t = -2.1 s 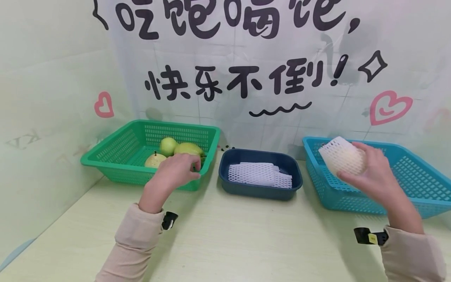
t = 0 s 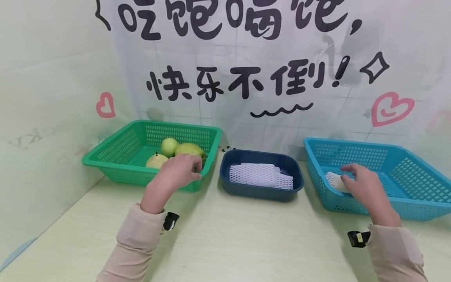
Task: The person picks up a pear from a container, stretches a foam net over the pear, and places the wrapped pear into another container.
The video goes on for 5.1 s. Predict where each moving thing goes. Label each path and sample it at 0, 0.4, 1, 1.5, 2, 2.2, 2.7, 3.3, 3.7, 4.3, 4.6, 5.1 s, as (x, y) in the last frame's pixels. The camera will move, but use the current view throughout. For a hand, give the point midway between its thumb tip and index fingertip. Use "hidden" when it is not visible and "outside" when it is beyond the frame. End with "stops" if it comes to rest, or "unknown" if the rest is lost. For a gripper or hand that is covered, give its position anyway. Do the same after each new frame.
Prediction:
yellow pear with stem: (156, 162) (156, 162) (156, 162) (156, 162) (156, 162) (156, 162) (156, 162) (156, 162) (156, 162) (164, 163) stops
left hand: (193, 176) (193, 176) (193, 176) (193, 176) (194, 175) (196, 173) (190, 161) (162, 138) (152, 142) (154, 156) (159, 157) (159, 159)
right hand: (333, 171) (321, 166) (284, 183) (278, 191) stops

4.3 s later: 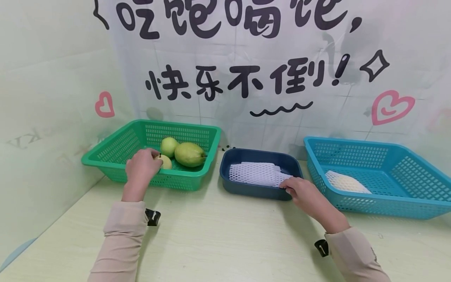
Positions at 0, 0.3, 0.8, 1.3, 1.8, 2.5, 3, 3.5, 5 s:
yellow pear with stem: (163, 163) (165, 163) (166, 164) (169, 163) (170, 156) (180, 160) (197, 176) (221, 192) (248, 213)
left hand: (153, 156) (158, 157) (158, 158) (160, 155) (163, 144) (177, 145) (198, 161) (220, 178) (248, 198)

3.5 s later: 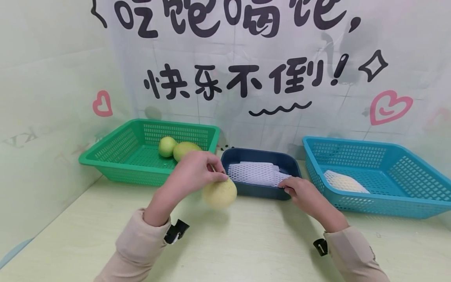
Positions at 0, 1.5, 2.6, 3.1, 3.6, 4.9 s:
yellow pear with stem: (220, 192) (247, 213) stops
white foam net sleeve: (256, 172) (256, 172) (256, 172) (256, 172) (257, 173) (273, 169)
left hand: (219, 178) (247, 198) (232, 212) stops
right hand: (276, 189) (276, 189) (276, 188) (264, 182) (261, 184) (282, 164)

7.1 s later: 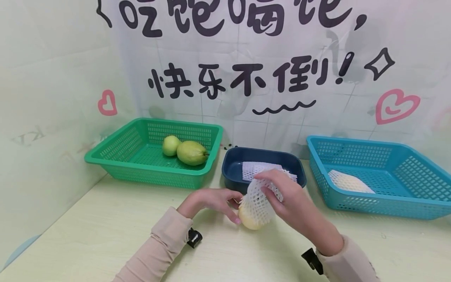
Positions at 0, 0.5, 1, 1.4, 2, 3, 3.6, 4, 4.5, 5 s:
left hand: (237, 212) (239, 206) (242, 204) (245, 204) (243, 206) stops
right hand: (253, 184) (251, 184) (261, 175) (252, 183) (275, 167) (249, 206) (249, 209) (249, 212) (250, 208) (261, 187)

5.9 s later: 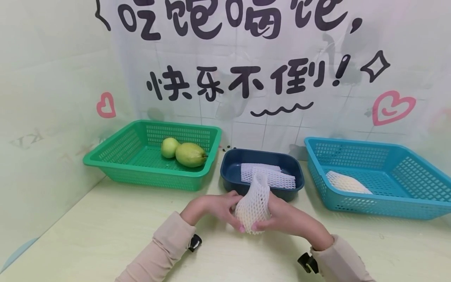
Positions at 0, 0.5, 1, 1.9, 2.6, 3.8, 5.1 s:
yellow pear with stem: (252, 215) (251, 214) (252, 216) (259, 196) (263, 214) (262, 215) (266, 216)
white foam net sleeve: (254, 204) (254, 206) (253, 209) (255, 189) (256, 212) (256, 213) (261, 214)
left hand: (239, 216) (237, 214) (236, 216) (247, 212) (230, 207) stops
right hand: (246, 205) (249, 210) (251, 219) (255, 197) (260, 213) (257, 212) (278, 223)

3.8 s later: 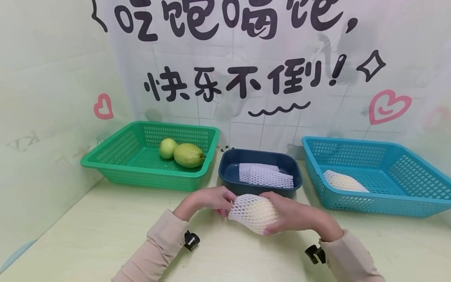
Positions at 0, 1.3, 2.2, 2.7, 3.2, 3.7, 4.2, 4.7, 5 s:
right hand: (255, 212) (276, 222) (279, 212) (279, 202) (269, 213) (275, 212) (277, 227) (280, 221) (269, 200)

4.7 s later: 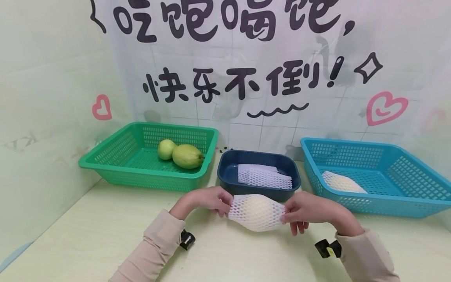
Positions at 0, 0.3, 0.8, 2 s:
yellow pear with stem: (258, 213) (259, 214) (256, 214) (270, 194)
white foam net sleeve: (256, 212) (256, 213) (250, 212) (265, 192)
left hand: (224, 212) (224, 211) (228, 208) (191, 175)
right hand: (279, 222) (267, 201) (245, 211) (259, 189)

